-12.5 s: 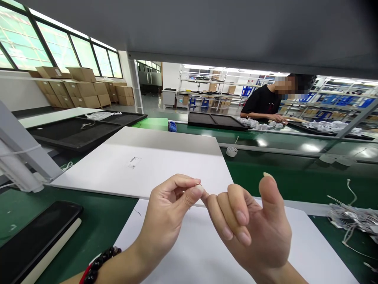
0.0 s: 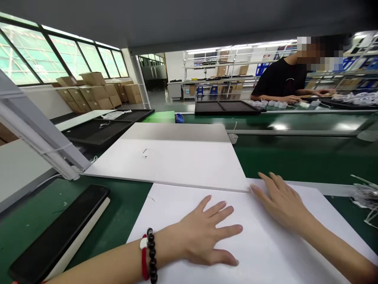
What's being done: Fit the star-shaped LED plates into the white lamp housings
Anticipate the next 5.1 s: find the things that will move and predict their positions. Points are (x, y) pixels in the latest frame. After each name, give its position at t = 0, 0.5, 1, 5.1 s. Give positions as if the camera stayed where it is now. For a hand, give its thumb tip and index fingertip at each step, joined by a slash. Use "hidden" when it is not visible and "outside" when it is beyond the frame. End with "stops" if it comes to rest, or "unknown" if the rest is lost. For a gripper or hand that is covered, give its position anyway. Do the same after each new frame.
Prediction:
left hand: (240, 264)/(241, 226) (223, 255)/(232, 226) (210, 251)/(223, 223) (206, 237)/(219, 226)
right hand: (253, 182)/(258, 173) (253, 194)/(260, 182) (247, 191)/(251, 180) outside

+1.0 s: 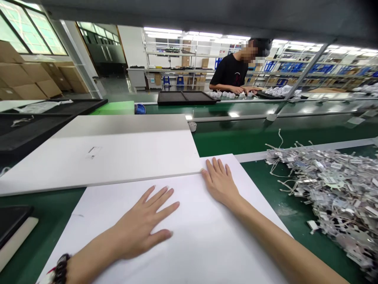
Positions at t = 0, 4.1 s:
left hand: (169, 230)/(180, 202) (168, 220)/(178, 206)
right hand: (202, 170)/(206, 160) (260, 176)/(269, 182)

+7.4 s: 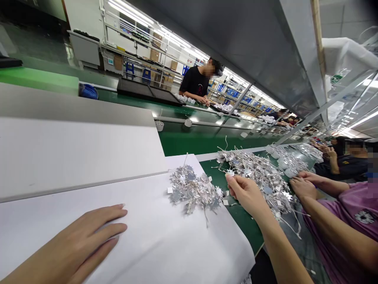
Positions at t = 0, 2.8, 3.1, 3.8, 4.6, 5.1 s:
round white lamp housing: hidden hidden hidden (116, 267) (114, 265) (120, 258)

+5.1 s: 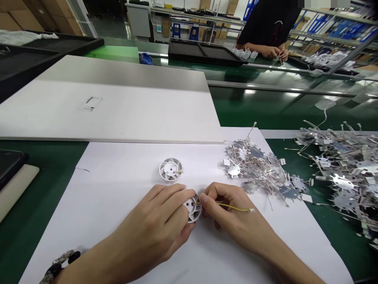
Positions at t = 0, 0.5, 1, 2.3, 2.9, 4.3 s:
round white lamp housing: (189, 207) (187, 209) (182, 212) (178, 216) (178, 216) (183, 211)
star-shaped LED plate with wire: hidden hidden (260, 178) (186, 201) (185, 204) (185, 210)
left hand: (190, 211)/(194, 211) (190, 212)/(201, 207) (183, 214)/(199, 206) (187, 207)/(189, 186) (186, 201)/(191, 187) (189, 220)/(193, 196)
right hand: (199, 196)/(213, 213) (227, 173)/(230, 187) (249, 155)/(245, 166) (193, 179)/(190, 199) (189, 194)/(195, 215) (192, 203)/(209, 217)

